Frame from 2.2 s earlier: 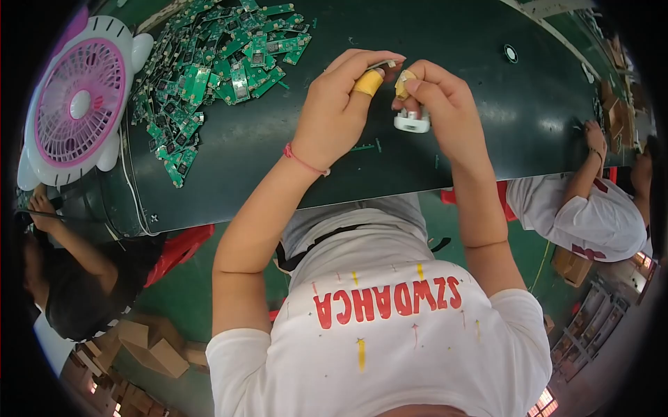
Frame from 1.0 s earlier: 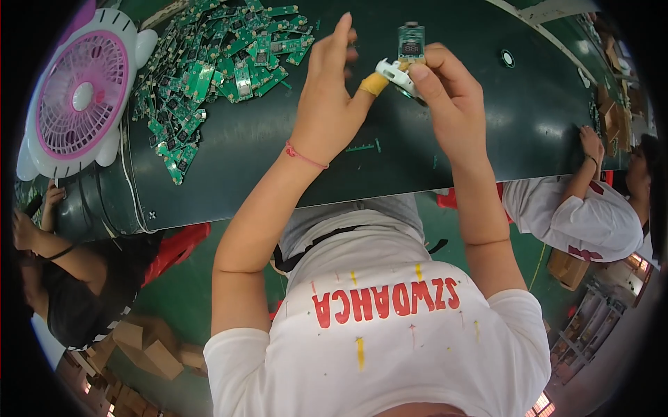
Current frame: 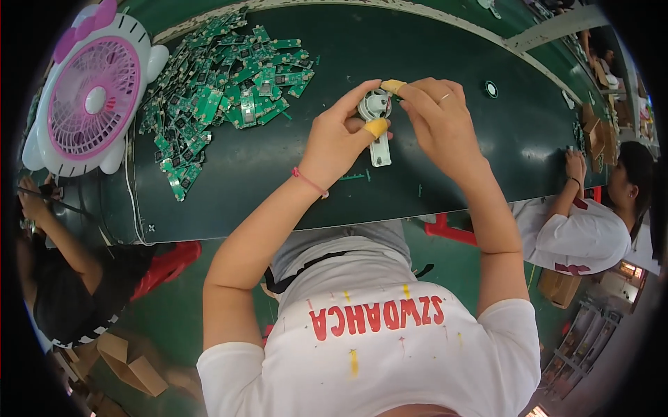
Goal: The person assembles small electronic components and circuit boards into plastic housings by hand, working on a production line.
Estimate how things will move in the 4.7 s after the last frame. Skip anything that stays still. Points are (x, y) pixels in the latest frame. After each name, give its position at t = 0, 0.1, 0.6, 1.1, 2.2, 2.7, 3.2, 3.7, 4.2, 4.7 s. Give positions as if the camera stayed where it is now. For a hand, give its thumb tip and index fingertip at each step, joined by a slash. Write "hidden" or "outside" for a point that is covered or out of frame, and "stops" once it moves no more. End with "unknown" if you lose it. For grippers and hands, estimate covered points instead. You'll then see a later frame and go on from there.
white mini fan housing: (377, 123) (368, 118) (378, 134) (373, 129) (380, 90) (365, 95) (367, 84) (377, 96) (418, 73) (377, 102)
green rectangular circuit board: (392, 93) (395, 101) (386, 145) (377, 144) hidden hidden hidden hidden hidden (379, 125)
left hand: (384, 127)/(377, 84) (370, 118)/(368, 75) (369, 107)/(361, 58) (360, 99)/(354, 58) (318, 109)/(322, 101) (326, 107)/(335, 106) (323, 105)/(328, 99) (327, 114)/(322, 108) (370, 120)/(381, 99) (358, 88)/(357, 56)
right hand: (411, 106)/(394, 85) (412, 107)/(400, 84) (383, 119)/(383, 97) (376, 121)/(380, 101) (346, 118)/(355, 121) (348, 117)/(353, 97) (340, 119)/(346, 94) (332, 118)/(346, 98) (360, 117)/(371, 107) (363, 116)/(345, 119)

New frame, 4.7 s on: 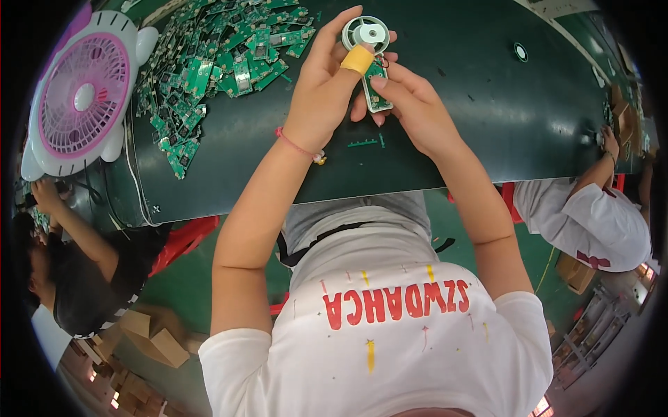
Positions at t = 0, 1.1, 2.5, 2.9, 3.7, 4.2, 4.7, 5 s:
white mini fan housing: (369, 56) outside hidden hidden hidden hidden hidden hidden
green rectangular circuit board: (377, 89) outside hidden hidden hidden hidden hidden hidden
round green fan grille: (520, 52) (520, 52) hidden hidden (558, 94) (556, 94) (558, 99) (554, 101)
left hand: (362, 46)/(360, 11) (381, 109)/(395, 82) (380, 112)/(400, 105) (366, 106)/(392, 96) (363, 106)/(387, 97) (366, 110)/(389, 102) (372, 110)/(392, 107) (367, 115)/(387, 112)
right hand: (371, 78)/(351, 83) outside (492, 41)/(498, 31) (511, 36)/(515, 32) (569, 118)/(566, 86) (569, 114)/(563, 85) (568, 94)/(561, 93) (563, 96)/(558, 90)

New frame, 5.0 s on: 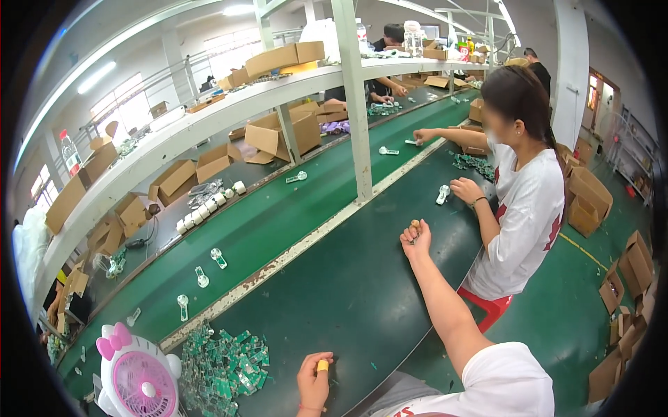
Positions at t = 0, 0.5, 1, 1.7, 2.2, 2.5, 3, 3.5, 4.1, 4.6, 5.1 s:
round green fan grille: (413, 239) (411, 232) (413, 231) (378, 259) (346, 282) stops
white mini fan housing: hidden hidden hidden hidden hidden hidden hidden hidden (412, 209) (401, 211) (337, 320)
left hand: (322, 364)/(329, 356) (321, 360)/(328, 349) (324, 360)/(331, 350) (326, 358)/(332, 349) (328, 359)/(335, 348) (331, 365)/(338, 356) (330, 361)/(336, 352) (334, 364)/(339, 355) (332, 360)/(339, 350) (330, 356)/(336, 347) (351, 321)/(328, 301)
right hand: (421, 218)/(414, 223) (421, 212)/(412, 214) (422, 212)/(412, 213) (334, 293)/(329, 280) (369, 253)/(369, 246) (370, 262)/(369, 257) (373, 259)/(372, 254) (374, 258)/(372, 254) (381, 243)/(380, 238) (393, 215)/(403, 209) (347, 306)/(333, 305)

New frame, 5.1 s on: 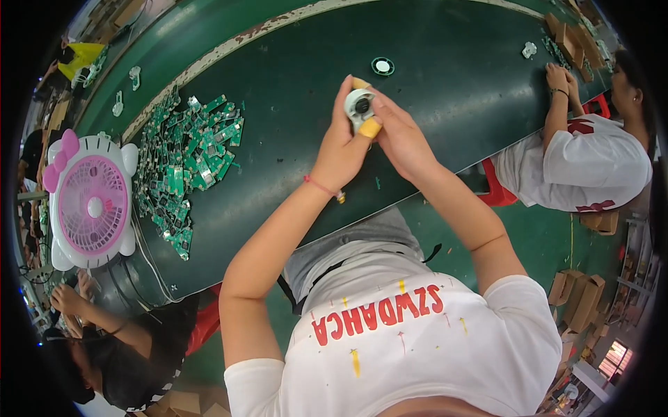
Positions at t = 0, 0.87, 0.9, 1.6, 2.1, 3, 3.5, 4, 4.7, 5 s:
round green fan grille: (383, 66) (312, 129) (305, 130) (309, 121) (300, 125) (295, 131) (293, 122) (305, 128) (304, 128) (297, 121)
white mini fan housing: (360, 107) (276, 168) (275, 171) (269, 164) (274, 166) (263, 171) (267, 164) (281, 167) (275, 168) (264, 165)
left hand: (374, 118)/(351, 80) (280, 128)/(304, 112) (279, 129)/(302, 114) (279, 134)/(298, 116) (271, 127)/(300, 113) (263, 131)/(297, 118) (271, 131)/(295, 111) (288, 139)/(300, 119) (278, 131)/(303, 118) (273, 128)/(300, 117)
right hand: (377, 95)/(355, 88) (303, 162)/(276, 115) (300, 164)/(272, 119) (308, 152)/(291, 117) (299, 155)/(284, 119) (302, 156)/(278, 127) (299, 142)/(280, 114) (308, 149)/(297, 121) (312, 146)/(287, 125) (303, 150)/(284, 121)

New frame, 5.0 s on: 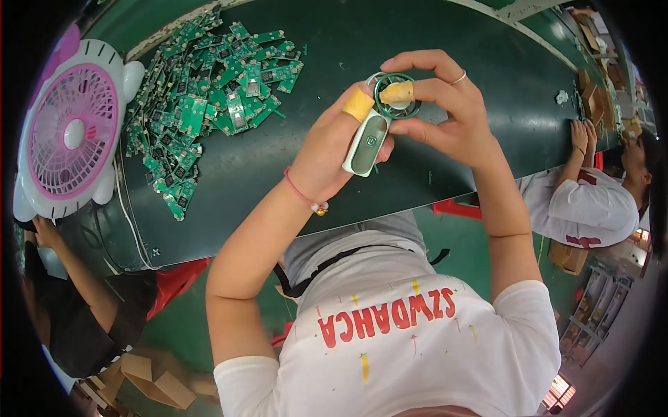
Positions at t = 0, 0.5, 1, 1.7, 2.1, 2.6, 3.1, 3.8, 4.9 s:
round green fan grille: (398, 96) (403, 109) (403, 109) (407, 128) (402, 110) (413, 112) stops
white mini fan housing: (372, 133) (376, 144) (380, 141) (384, 130) (384, 111) (400, 114) (393, 107) (391, 117) (394, 119)
left hand: (364, 92)/(393, 91) (363, 85)/(403, 120) (369, 94)/(397, 83) (400, 149)/(407, 89) (401, 139)/(384, 69) (398, 160)/(383, 83) (400, 165)/(390, 81) (395, 147)/(366, 90) (397, 150)/(382, 141)
right hand: (392, 129)/(394, 91) (409, 131)/(401, 98) (402, 134)/(405, 107) (406, 156)/(406, 123) (452, 123)/(417, 68) (440, 42)/(374, 49) (433, 39)/(368, 56) (426, 57)/(367, 64) (435, 29)/(344, 75)

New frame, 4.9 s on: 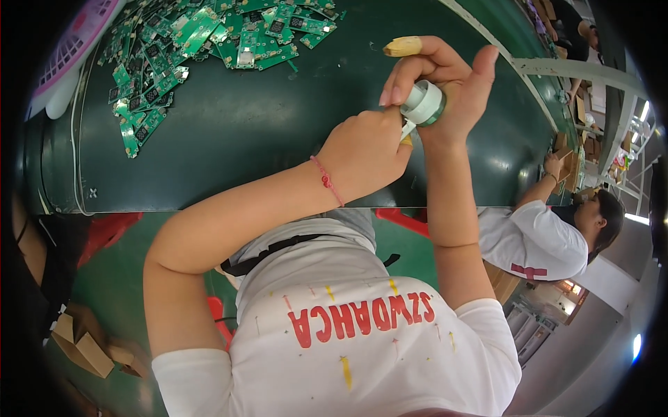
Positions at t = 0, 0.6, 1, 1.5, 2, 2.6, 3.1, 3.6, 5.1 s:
round green fan grille: (434, 107) (466, 113) (478, 139) hidden hidden hidden hidden hidden hidden
white mini fan housing: (416, 108) (435, 114) (453, 142) (369, 136) (355, 153) (419, 178) (416, 183) (422, 188) (425, 225)
green rectangular circuit board: hidden hidden hidden hidden hidden (409, 104) (405, 109) (416, 113) (401, 146)
left hand: (400, 140)/(386, 127) (409, 133)/(413, 97) (414, 157)/(414, 146) (369, 118)/(370, 110) outside (391, 113)/(429, 96) (382, 119)/(426, 95) (382, 121)/(438, 98) (369, 141)/(438, 119)
right hand: (497, 51)/(391, 47) (525, 90)/(479, 79) (531, 116)/(487, 118) (376, 128)/(378, 104) (368, 137)/(367, 133) (429, 123)/(407, 123) (423, 122)/(400, 131) (425, 117)/(408, 139) (420, 148)/(404, 168)

